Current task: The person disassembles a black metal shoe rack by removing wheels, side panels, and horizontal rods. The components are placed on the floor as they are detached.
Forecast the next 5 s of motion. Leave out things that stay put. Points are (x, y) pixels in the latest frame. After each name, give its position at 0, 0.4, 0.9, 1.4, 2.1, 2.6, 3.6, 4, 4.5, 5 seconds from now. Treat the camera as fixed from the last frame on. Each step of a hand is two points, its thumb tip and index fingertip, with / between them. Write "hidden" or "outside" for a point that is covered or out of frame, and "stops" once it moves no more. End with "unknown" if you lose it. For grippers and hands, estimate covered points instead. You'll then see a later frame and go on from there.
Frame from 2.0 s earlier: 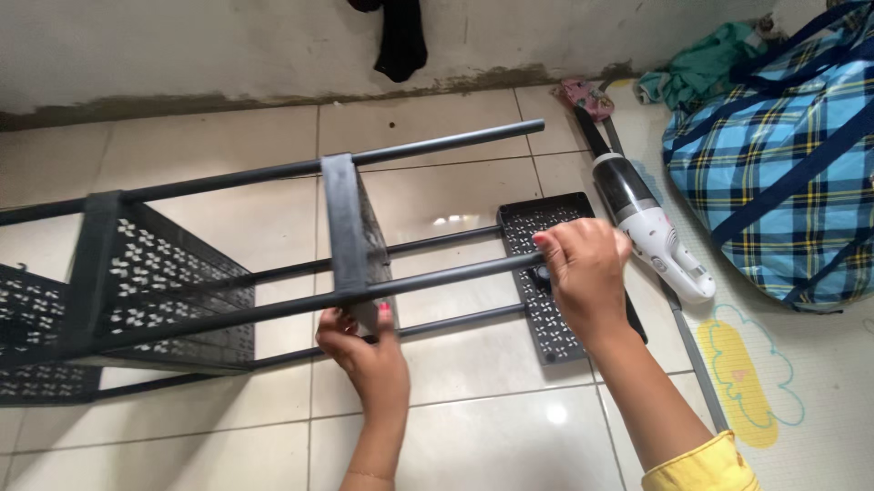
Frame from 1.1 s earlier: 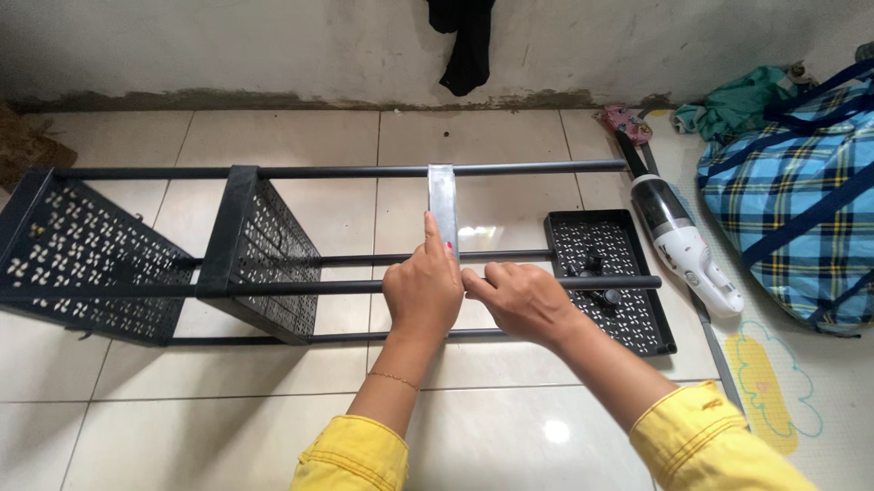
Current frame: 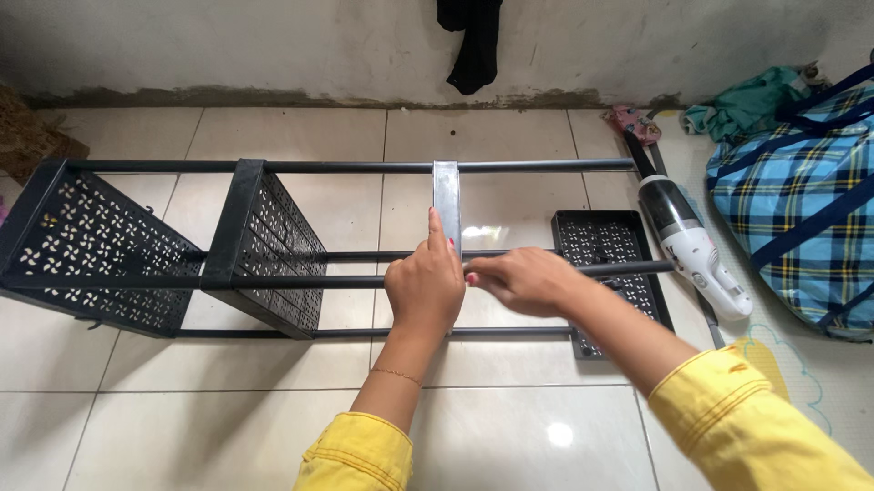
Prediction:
black shoe rack frame: (273, 254) (274, 251) (277, 238) (275, 234) (269, 246) (265, 238) (260, 241) (260, 256) (240, 331) (254, 316)
black perforated shelf tray: (448, 243) (447, 243) (443, 237) (441, 236) (442, 243) (441, 294) (445, 280) (450, 267) (449, 325) (452, 307)
black rod: (571, 271) (571, 261) (545, 288) (522, 296) (499, 216) (499, 216) (499, 216) (499, 216) (499, 216) hidden
black rod: (546, 165) (546, 165) (546, 165) (546, 165) (543, 164) (536, 161) (505, 227) stops
black rod: (492, 254) (492, 254) (492, 254) (492, 254) hidden hidden hidden hidden (522, 251) (532, 234)
black rod: (321, 282) (321, 282) (321, 282) (321, 282) (321, 282) (321, 282) (321, 282) (310, 313) hidden hidden
black rod: (350, 168) (350, 168) (350, 168) (350, 168) (350, 168) (350, 168) (350, 168) (331, 181) (311, 309) (306, 338)
left hand: (449, 247)/(430, 212) (457, 245)/(430, 211) (459, 249)/(425, 206) (457, 249)/(425, 205) (462, 258)/(413, 234) (454, 201)/(441, 160) (453, 203)/(434, 159) (461, 229)/(431, 176) (462, 375)/(427, 313) (461, 337)/(434, 309)
right hand: (473, 284)/(470, 275) (491, 278)/(489, 267) (487, 309)/(483, 303) (468, 329)/(461, 326) (470, 196)/(464, 164) (460, 183)/(452, 165) (489, 270)/(474, 252) (479, 219)/(462, 235) (436, 270)/(438, 270) (437, 260)/(458, 239)

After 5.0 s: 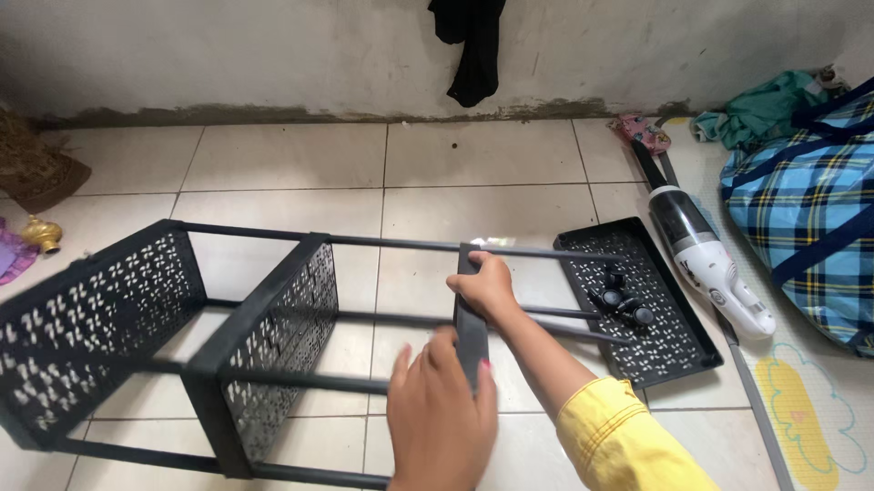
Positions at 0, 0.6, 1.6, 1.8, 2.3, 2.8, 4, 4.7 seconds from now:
black shoe rack frame: (266, 352) (291, 367) (291, 361) (287, 360) (291, 357) (277, 363) (273, 328) (271, 326)
black perforated shelf tray: (471, 334) (461, 392) (461, 407) (460, 406) (460, 403) (468, 379) (475, 384) (476, 386)
black rod: (553, 254) (559, 273) (564, 283) (572, 287) (573, 309) hidden hidden hidden
black rod: hidden (539, 305) (518, 311) (515, 312) (534, 305) (553, 297) (604, 277) (582, 289)
left hand: (485, 373)/(454, 341) (480, 280)/(474, 255) (475, 291)/(471, 266) (474, 288)/(470, 265) (475, 297)/(471, 264) (476, 317)/(469, 272) (487, 300)/(476, 245) (491, 298)/(478, 242)
right hand: (453, 281)/(473, 257) (439, 335)/(472, 293) (483, 284)/(488, 278) (501, 279)/(495, 265) (515, 311)/(496, 286) (479, 294)/(481, 288) (504, 271)/(491, 254) (523, 281)/(517, 274)

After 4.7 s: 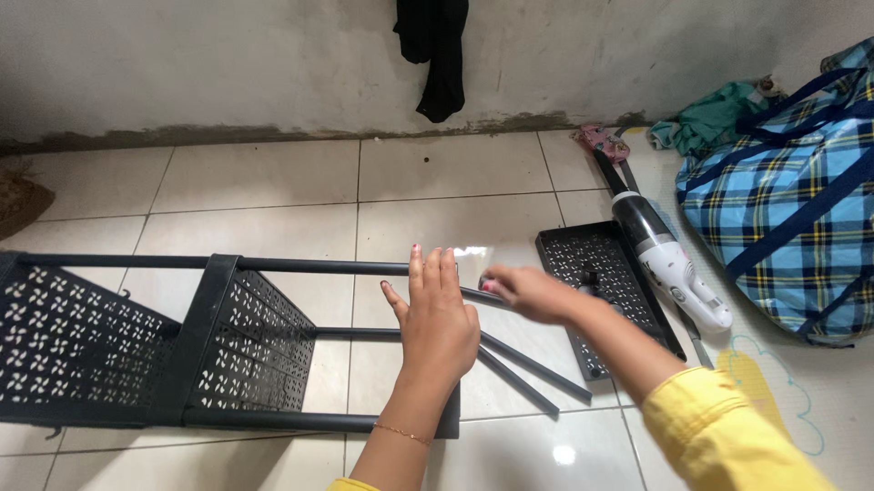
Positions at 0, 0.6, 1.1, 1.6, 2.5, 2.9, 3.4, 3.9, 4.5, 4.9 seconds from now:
black shoe rack frame: (246, 344) (253, 344) (262, 340) (321, 327) (334, 314) (337, 308) (337, 306) (324, 335) (338, 328) (329, 309)
black perforated shelf tray: (451, 389) (464, 376) (463, 338) (523, 320) (530, 306) (533, 300) (535, 319) (537, 326) (536, 299) (533, 275)
black rod: (546, 291) (524, 307) (538, 305) hidden hidden hidden hidden hidden hidden hidden
left hand: (460, 304)/(446, 252) (467, 295)/(449, 247) (450, 278)/(454, 231) (508, 311)/(512, 282) (553, 377)/(522, 364) (562, 374)/(529, 371) (519, 242)/(521, 234) (526, 246)/(517, 234) (562, 374)/(541, 342) (552, 306)/(533, 312)
right hand: (493, 287)/(487, 280) (486, 307)/(479, 284) (457, 276)/(466, 253) (508, 255)/(536, 223) (530, 292)/(536, 245) (536, 292)/(545, 241) (528, 275)/(542, 215) (531, 257)/(528, 220) (535, 274)/(548, 242) (504, 366)/(572, 299)

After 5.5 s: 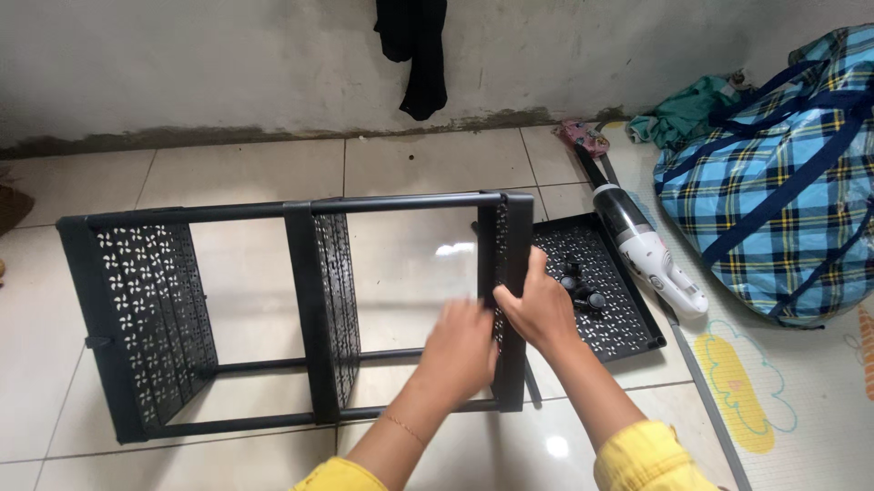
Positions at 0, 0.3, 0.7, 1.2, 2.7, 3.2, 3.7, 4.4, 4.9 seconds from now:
black shoe rack frame: (321, 314) (327, 323) (333, 314) (337, 309) (336, 297) (321, 284) (322, 272) (322, 286) (313, 287)
black perforated shelf tray: (508, 300) (502, 302) (498, 301) (494, 285) (496, 280) (503, 265) (520, 258) stops
black rod: hidden hidden hidden hidden hidden (398, 363) (410, 322) (413, 309) (412, 305)
black rod: hidden hidden (412, 396) (413, 385) (412, 360) (415, 256) (423, 192) (420, 193) (408, 192)
black rod: (407, 202) (405, 207) (410, 213) (413, 209) (409, 197) (405, 187) (422, 262) (420, 284) (418, 281)
left hand: (494, 346)/(486, 319) (515, 428)/(493, 410) (516, 392)/(492, 387) (509, 387)/(500, 383) (511, 352)/(500, 345) (513, 384)/(499, 322) (525, 330)/(511, 326) (527, 315)/(509, 307) (529, 308)/(502, 296)
right hand: (499, 286)/(534, 247) (494, 272)/(526, 238) (488, 283)/(514, 253) (498, 325)/(510, 289) (492, 386)/(517, 350) (500, 308)/(544, 280) (517, 263)/(549, 256) (515, 265)/(526, 223) (531, 265)/(556, 219)

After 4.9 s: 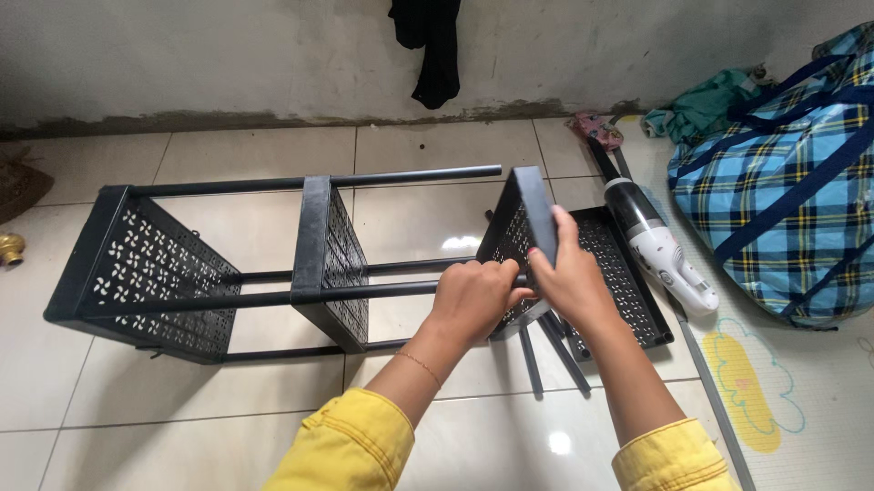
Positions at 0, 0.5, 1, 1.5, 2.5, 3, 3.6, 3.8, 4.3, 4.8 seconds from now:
black shoe rack frame: (321, 266) (323, 266) (332, 264) (332, 265) (329, 264) (324, 266) (306, 284) (305, 292) (311, 286) (311, 286)
black perforated shelf tray: (522, 245) (582, 236) (565, 281) (539, 273) stops
black rod: (417, 288) (418, 288) (430, 294) (433, 286) (519, 292) (533, 276) (442, 296) stops
black rod: (417, 176) (416, 174) (436, 180) (428, 175) (495, 181) (492, 176) (509, 204) (514, 217) (523, 211) (532, 214)
black rod: (423, 265) (423, 262) (432, 266) (426, 265) (467, 268) hidden hidden hidden hidden hidden
left hand: (532, 294)/(506, 282) (535, 291)/(509, 284) (541, 301)/(525, 299) (513, 280)/(519, 242) (412, 236)/(392, 204) (413, 234)/(381, 197) (424, 290)/(389, 270) (423, 288)/(352, 242) (427, 264)/(385, 200) (431, 267)/(392, 202)
right hand: (535, 252)/(562, 208) (634, 274)/(679, 263) (555, 342)/(590, 356) (545, 270)/(512, 280) (427, 300)/(424, 287) (424, 290)/(426, 284) (456, 216)/(436, 192) (447, 226)/(433, 206) (442, 220)/(424, 199) (434, 227)/(442, 219)

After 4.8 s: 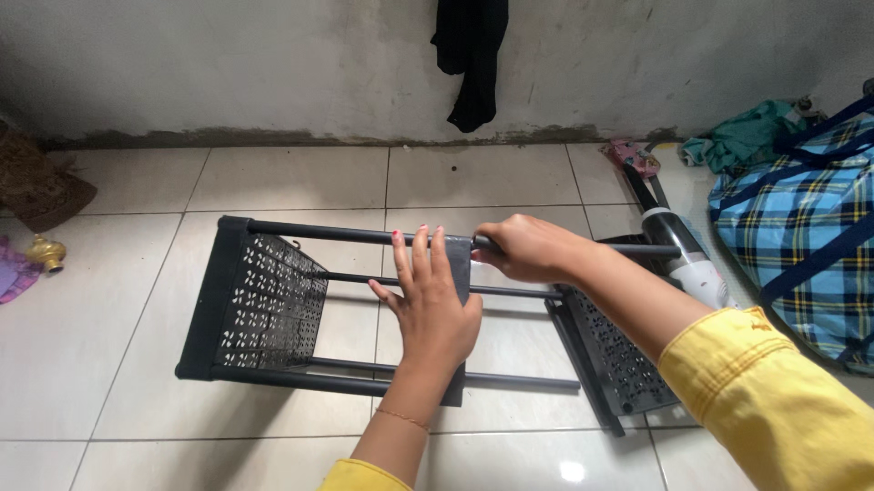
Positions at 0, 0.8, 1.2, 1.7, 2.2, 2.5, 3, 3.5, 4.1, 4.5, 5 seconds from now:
black shoe rack frame: (348, 311) (361, 309) (369, 312) (367, 311) (366, 311) (365, 309) (366, 309) (367, 307) (361, 337) (355, 358) (361, 361)
black rod: (576, 250) (560, 357) (559, 402) (552, 388) (556, 396) (544, 366) (549, 321) (502, 335) (488, 329) stops
black rod: hidden (502, 204) (519, 223) (520, 225) (516, 224) (517, 225) (519, 223) (520, 224) (523, 246) (526, 258) (531, 264)
left hand: (471, 298)/(435, 230) (443, 292)/(417, 281) (445, 333)/(431, 319) (446, 332)/(431, 320) (444, 331)/(431, 320) (445, 331)/(432, 320) (445, 331)/(432, 320) (446, 332)/(432, 321) (441, 328)/(432, 296) (464, 300)/(441, 264) (465, 304)/(443, 266)
right hand: (474, 257)/(481, 248) (475, 351)/(463, 336) (473, 406)/(464, 387) (455, 404)/(457, 396) (468, 407)/(463, 396) (494, 365)/(490, 352) (498, 370)/(492, 362) (497, 384)/(470, 350) (440, 345)/(465, 311) (485, 291)/(485, 283) (468, 273)/(463, 261)

